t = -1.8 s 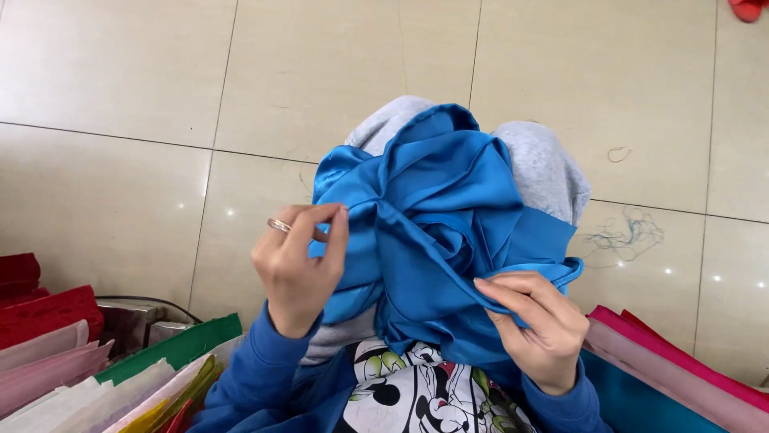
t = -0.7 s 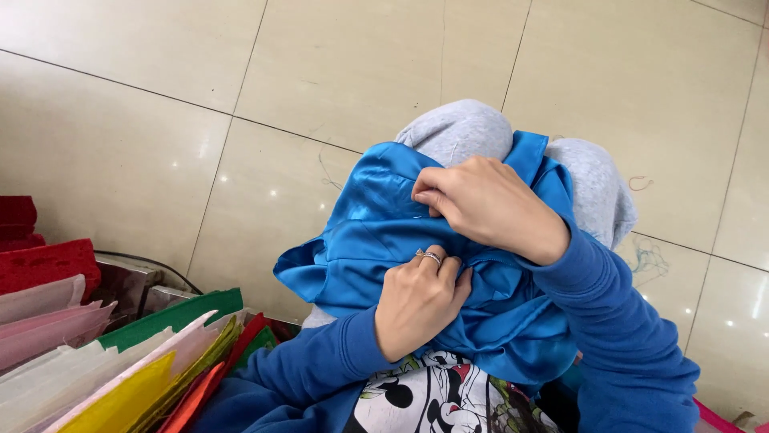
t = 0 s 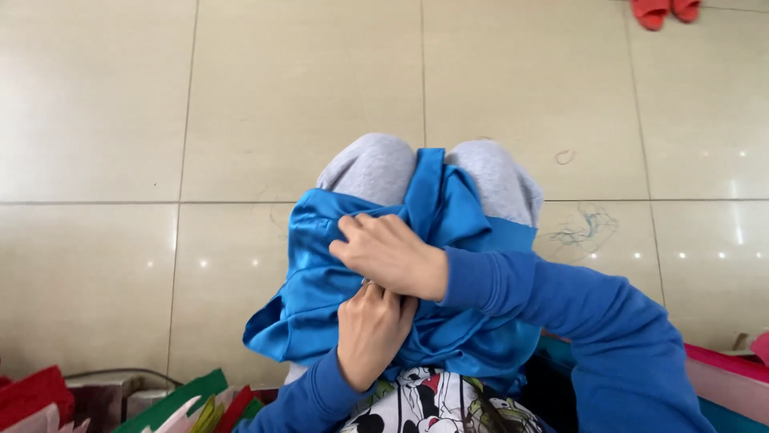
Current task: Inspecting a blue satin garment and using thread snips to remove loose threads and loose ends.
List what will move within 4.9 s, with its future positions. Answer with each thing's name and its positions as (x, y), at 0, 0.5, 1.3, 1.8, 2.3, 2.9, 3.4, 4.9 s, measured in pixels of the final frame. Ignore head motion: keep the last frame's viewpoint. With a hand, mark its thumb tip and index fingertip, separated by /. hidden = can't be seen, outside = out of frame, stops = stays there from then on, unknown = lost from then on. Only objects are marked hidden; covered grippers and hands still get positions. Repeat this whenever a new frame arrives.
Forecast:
blue satin garment: (415, 283) (428, 292) (401, 289) (404, 278) (424, 279) (421, 278) (428, 277) (433, 240)
threaded sewing needle: hidden hidden (397, 253) (427, 257) (476, 288) (448, 332) hidden hidden
left hand: (409, 293)/(399, 284) (407, 299)/(398, 297) (406, 305)/(388, 296) (414, 310)/(386, 297) (361, 257)/(375, 245) (388, 288)/(431, 270) (359, 310)/(370, 292) (413, 253)/(402, 246)
right hand: (353, 247)/(358, 249) (362, 245)/(367, 248) (400, 262)/(408, 263) (425, 263)/(424, 246) (489, 292)/(493, 277) (452, 334)/(450, 330) (426, 349)/(424, 351) (484, 326)/(485, 329)

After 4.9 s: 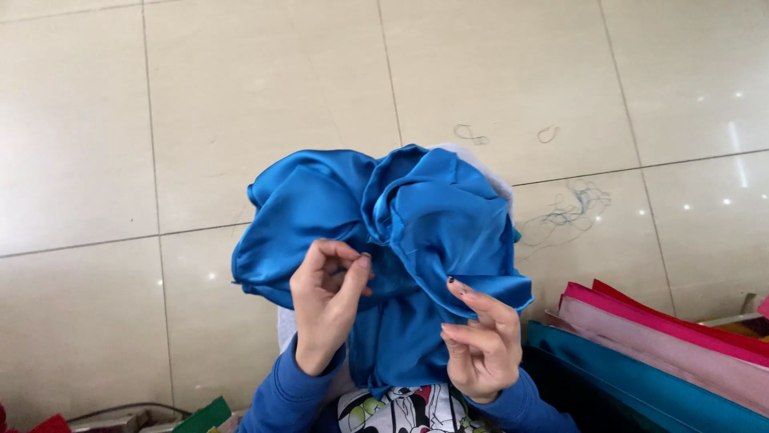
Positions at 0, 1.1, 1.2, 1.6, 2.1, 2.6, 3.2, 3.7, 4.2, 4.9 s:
blue satin garment: (384, 247) (380, 233) (375, 230) (372, 228) (374, 227) (378, 227) (367, 224) stops
threaded sewing needle: hidden (454, 282) (471, 270) (520, 275) (442, 277) (448, 285) (446, 332) (454, 305) (443, 276) (441, 276)
left hand: (366, 263)/(355, 257) (389, 242)/(396, 245) (387, 242)/(396, 245) (400, 257)/(410, 258) (397, 257)/(409, 258) (397, 251)/(409, 248) (413, 264)/(386, 258) (407, 265)/(382, 256) (415, 272)/(385, 256) (419, 270)/(385, 260)
right hand: (445, 325)/(446, 328) (455, 275)/(461, 277) (476, 267)/(483, 271) (527, 273)/(547, 270) (441, 280)/(452, 267) (451, 288)/(459, 288) (450, 319)/(457, 332) (453, 302)/(462, 304) (447, 281)/(452, 271) (445, 284)/(450, 271)

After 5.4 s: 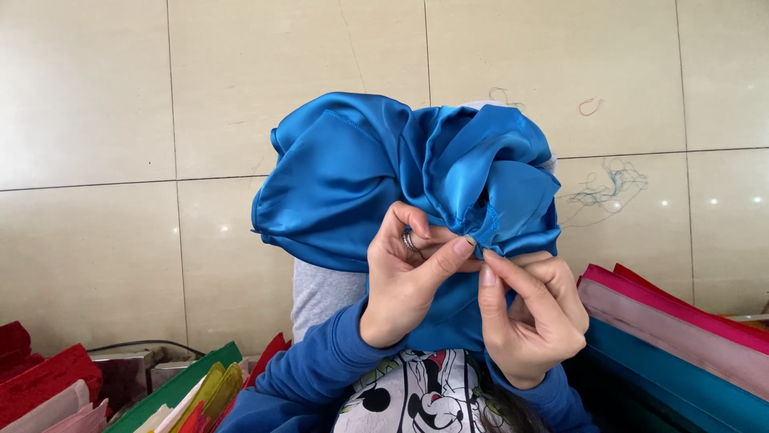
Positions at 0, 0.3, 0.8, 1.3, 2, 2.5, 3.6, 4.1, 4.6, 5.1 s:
threaded sewing needle: (482, 256) (478, 258) (480, 261) (483, 243) (490, 213) (502, 224) (464, 246) (464, 251) (503, 250) (554, 249)
left hand: (461, 252)/(427, 237) (457, 248)/(428, 232) (457, 247)/(427, 236) (460, 248)/(459, 227) (460, 251)/(463, 223) (458, 248)/(463, 221) (448, 240)/(450, 211) (450, 235)/(450, 206) (450, 242)/(432, 180) (449, 246)/(429, 203)
right hand: (483, 266)/(492, 253) (481, 264)/(487, 259) (477, 243)/(480, 251) (459, 247)/(490, 240) (497, 209)/(515, 199) (504, 225)/(525, 212) (465, 256)/(473, 240) (461, 244)/(473, 245) (449, 241)/(485, 220) (560, 257)/(597, 236)

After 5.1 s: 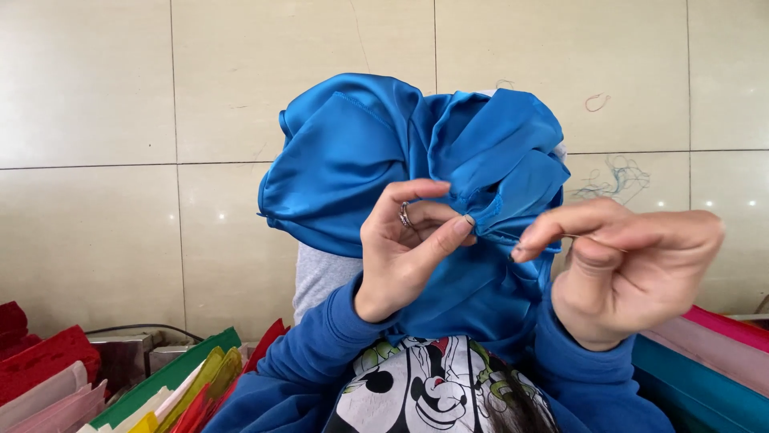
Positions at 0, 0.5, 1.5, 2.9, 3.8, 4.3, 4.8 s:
blue satin garment: (418, 178) (418, 182) (438, 195) (425, 182) (422, 185) (421, 179) (420, 178)
purple thread snips: hidden hidden (560, 227) (506, 251) (508, 243) (483, 263) (484, 263)
threaded sewing needle: (573, 236) hidden hidden (435, 216) (435, 225) (428, 238) (430, 236)
left hand: (461, 232)/(442, 188) (478, 234)/(478, 205) (393, 202)/(400, 198) (439, 214)/(449, 208) (440, 219)/(450, 215) (432, 210)/(444, 208) (434, 209)/(447, 206)
right hand: (580, 243)/(618, 224) (517, 341)/(501, 324) (547, 237)/(557, 234) (484, 241)/(484, 253) (484, 227)/(482, 240) (435, 249)/(438, 249) (432, 253)/(443, 247)

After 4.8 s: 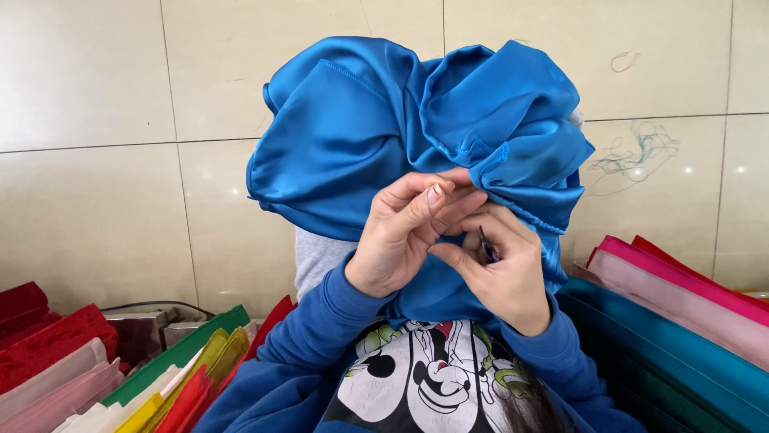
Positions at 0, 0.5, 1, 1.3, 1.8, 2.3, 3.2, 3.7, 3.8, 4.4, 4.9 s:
blue satin garment: (423, 156) (428, 157) (434, 162) (458, 179) (461, 188) (461, 188) (436, 171) (410, 160) (422, 155) (409, 205) (362, 215)
purple thread snips: (487, 247) (487, 244) (526, 279) (653, 271) (618, 159) (556, 146) (599, 152) stops
threaded sewing needle: (431, 218) (437, 223) (473, 311) hidden hidden hidden hidden hidden hidden hidden hidden
left hand: (435, 189)/(450, 186) (443, 192)/(456, 190) (430, 192)/(439, 192) (384, 188)/(393, 182) (304, 169)/(318, 174) (349, 164)/(357, 164) (464, 162)/(481, 144) (504, 252)/(493, 240) (471, 258)/(467, 254) (324, 111)/(338, 106) (395, 183)/(436, 148)
right hand: (435, 236)/(446, 229) (443, 239)/(454, 241) (477, 323)/(479, 303) (595, 290)/(584, 274) (589, 149)/(594, 150) (543, 135)/(548, 135) (525, 216)/(529, 211) (571, 249)/(546, 260) (589, 266)/(581, 288) (492, 320)/(481, 304) (413, 203)/(429, 176)

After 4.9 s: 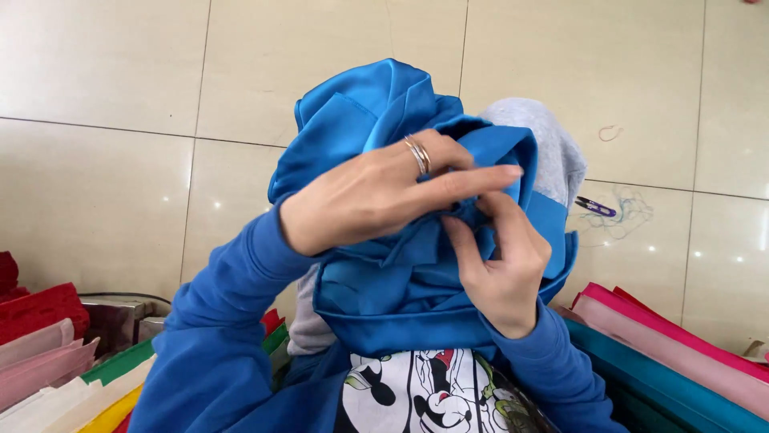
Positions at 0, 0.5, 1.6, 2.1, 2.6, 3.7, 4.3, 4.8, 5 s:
blue satin garment: (408, 223) (412, 246) (392, 201) (379, 236) (405, 235) (415, 203) (380, 202) (389, 204) (390, 206)
purple thread snips: (596, 208) (596, 208) (596, 208) (596, 208) (596, 208) (594, 184) (604, 169) (619, 187) (546, 193)
left hand: (448, 197)/(505, 171) (405, 69)/(392, 21) (235, 50)/(219, 19) (282, 231)/(318, 190) (280, 62)/(284, 74) (329, 184)/(340, 178) (336, 196)/(328, 179) (359, 197)/(352, 175) (363, 192)/(357, 177)
right hand: (453, 219)/(475, 196) (560, 389)/(554, 414) (524, 388)/(513, 386) (528, 393)/(519, 387) (567, 388)/(562, 384) (598, 192)/(600, 187) (618, 166)/(617, 169) (648, 165)/(616, 160) (554, 181)/(534, 172)

